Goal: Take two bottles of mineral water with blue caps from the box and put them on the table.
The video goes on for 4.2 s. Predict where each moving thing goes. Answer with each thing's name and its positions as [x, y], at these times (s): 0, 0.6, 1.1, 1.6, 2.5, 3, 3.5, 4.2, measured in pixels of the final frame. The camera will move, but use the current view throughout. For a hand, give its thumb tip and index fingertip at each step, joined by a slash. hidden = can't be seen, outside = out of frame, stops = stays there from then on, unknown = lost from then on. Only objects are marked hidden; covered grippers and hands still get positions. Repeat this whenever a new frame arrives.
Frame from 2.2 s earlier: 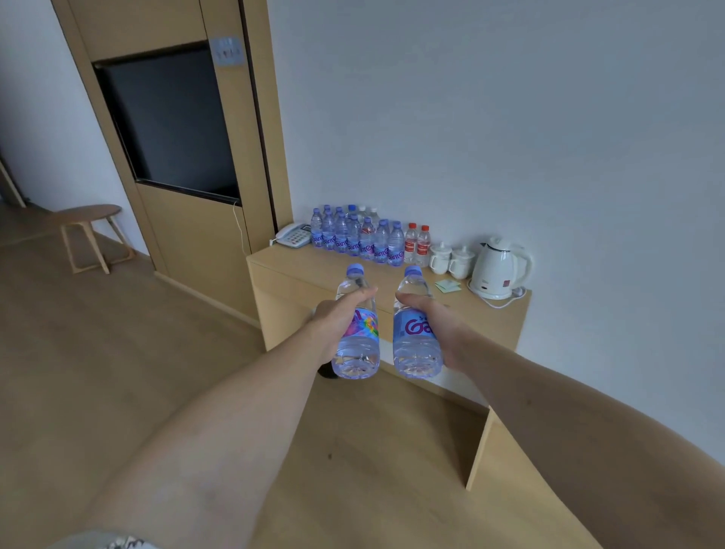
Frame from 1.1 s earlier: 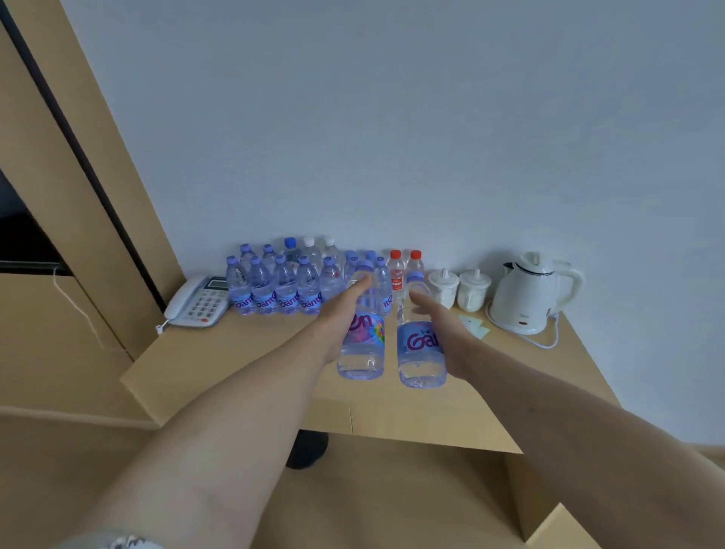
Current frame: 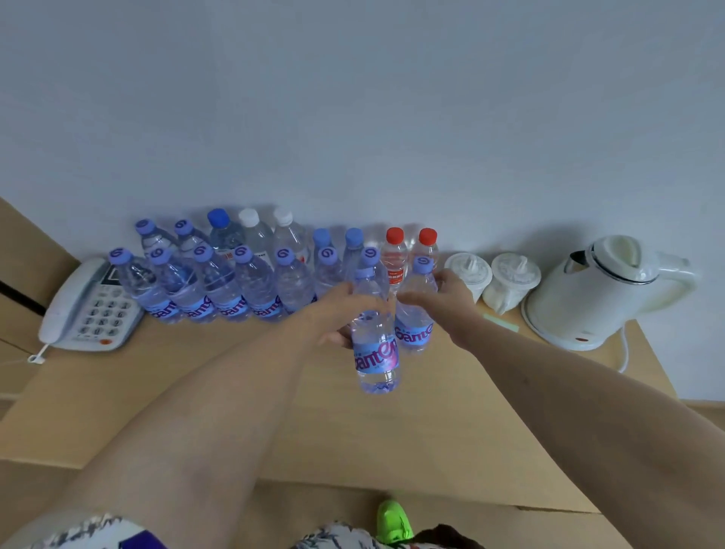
blue-capped water bottle: [373, 337] [360, 346] [359, 343] [356, 342] [209, 345] [113, 333] [123, 319] [119, 321]
blue-capped water bottle: [417, 308] [411, 295] [408, 292] stops
left hand: [393, 311]/[385, 303] [381, 323]/[370, 303] [381, 321]/[370, 300] [380, 323]/[366, 297] [225, 319]/[209, 311] [131, 313]/[123, 305] [141, 300]/[129, 293] [138, 309]/[126, 295]
right hand: [400, 296]/[417, 282] [396, 288]/[411, 268] [399, 288]/[412, 261] [402, 291]/[417, 264] [260, 330]/[266, 328] [160, 325]/[170, 325] [160, 325]/[168, 323] [153, 319]/[173, 311]

